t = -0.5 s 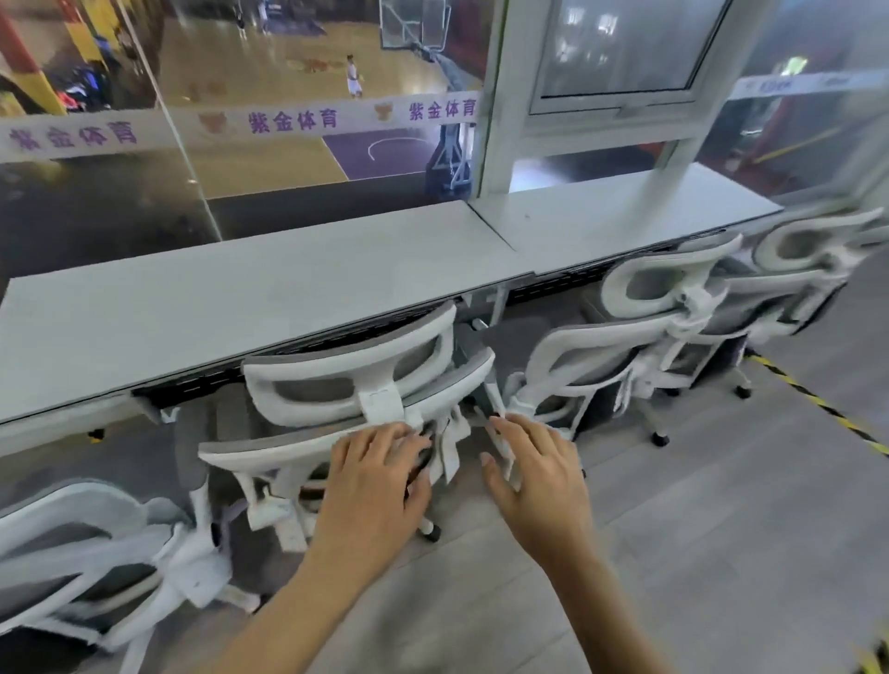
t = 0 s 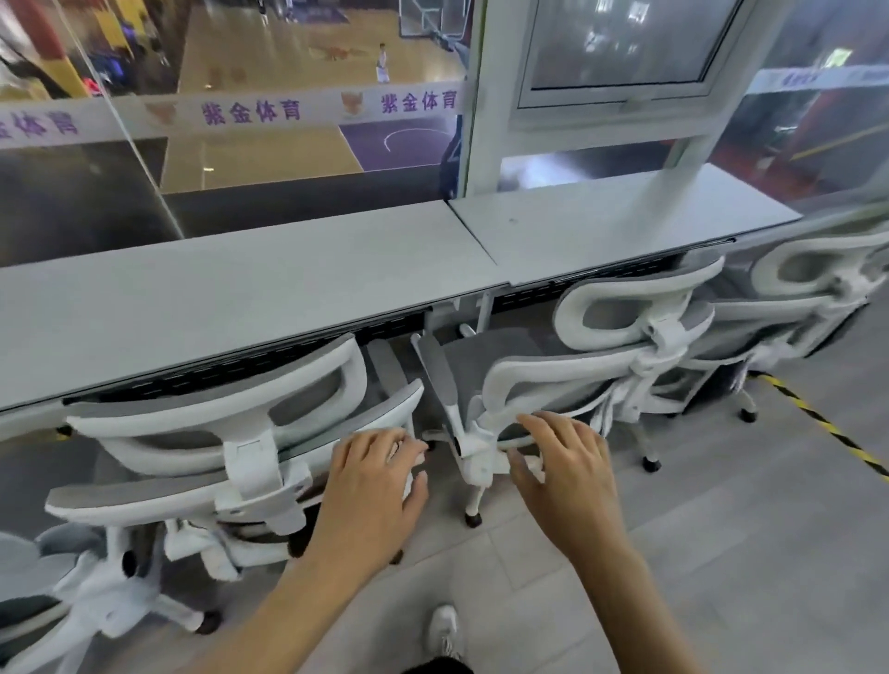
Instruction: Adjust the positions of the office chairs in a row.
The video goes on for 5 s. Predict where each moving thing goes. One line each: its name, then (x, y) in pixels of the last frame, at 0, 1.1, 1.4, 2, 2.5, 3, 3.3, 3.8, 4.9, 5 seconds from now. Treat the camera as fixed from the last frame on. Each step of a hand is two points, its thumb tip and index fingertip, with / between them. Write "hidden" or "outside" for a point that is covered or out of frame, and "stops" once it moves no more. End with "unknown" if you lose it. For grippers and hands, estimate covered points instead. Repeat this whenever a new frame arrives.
white and gray office chair: (243, 479) (278, 443) (282, 435) (278, 434) (632, 336) stops
white and gray office chair: (597, 368) (601, 338) (606, 343) (605, 342) (603, 348) (603, 348) (603, 348) (603, 348) (614, 340) (613, 341)
white and gray office chair: (785, 306) (785, 306) (785, 306) (785, 306) (785, 306) (785, 306) (785, 306) (785, 306) (843, 255) (840, 256)
left hand: (420, 474)/(424, 454) (410, 430)/(404, 402) (412, 425)/(405, 400) (413, 427)/(403, 404) (483, 365)/(481, 347) (678, 349)/(667, 335) (773, 362)/(763, 348) (756, 324)/(753, 311) (709, 310)/(687, 307) (709, 310)/(688, 308)
right hand: (517, 457)/(525, 422) (507, 355)/(509, 347) (524, 393)/(528, 374) (513, 370)/(517, 359) (534, 341)/(535, 319) (721, 348)/(727, 324) (830, 363)/(824, 344) (804, 314)/(803, 295) (750, 326)/(758, 310) (752, 328)/(759, 312)

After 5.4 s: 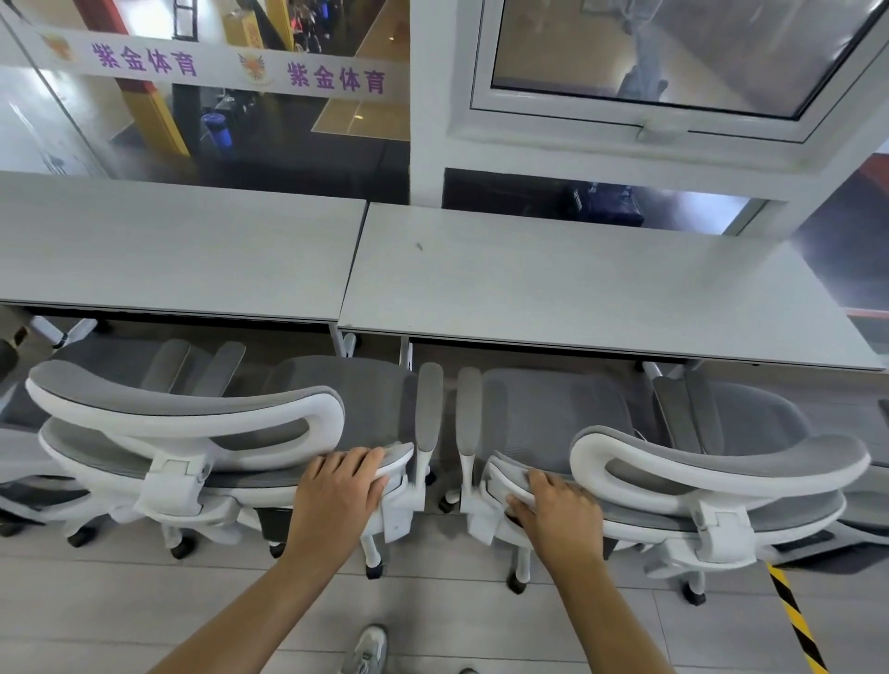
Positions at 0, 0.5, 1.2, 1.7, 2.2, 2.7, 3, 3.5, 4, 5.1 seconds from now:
white and gray office chair: (243, 459) (237, 458) (633, 416) stops
white and gray office chair: (653, 486) (656, 487) (648, 494) (648, 494) (648, 494) (648, 494) (655, 492) (673, 497) (663, 492) (657, 491)
white and gray office chair: (833, 535) (833, 535) (833, 535) (833, 535) (833, 535) (833, 535) outside outside outside outside
left hand: (383, 475)/(377, 457) (382, 477)/(376, 457) (439, 497)/(441, 470) (713, 613)/(704, 571) outside outside/(884, 519) (825, 533)/(826, 479) (841, 510)/(835, 477) (831, 515)/(829, 482) (825, 521)/(820, 487)
right hand: (512, 516)/(534, 500) (515, 507)/(537, 493) (529, 490)/(541, 460) (787, 625)/(814, 587) outside outside outside outside outside outside

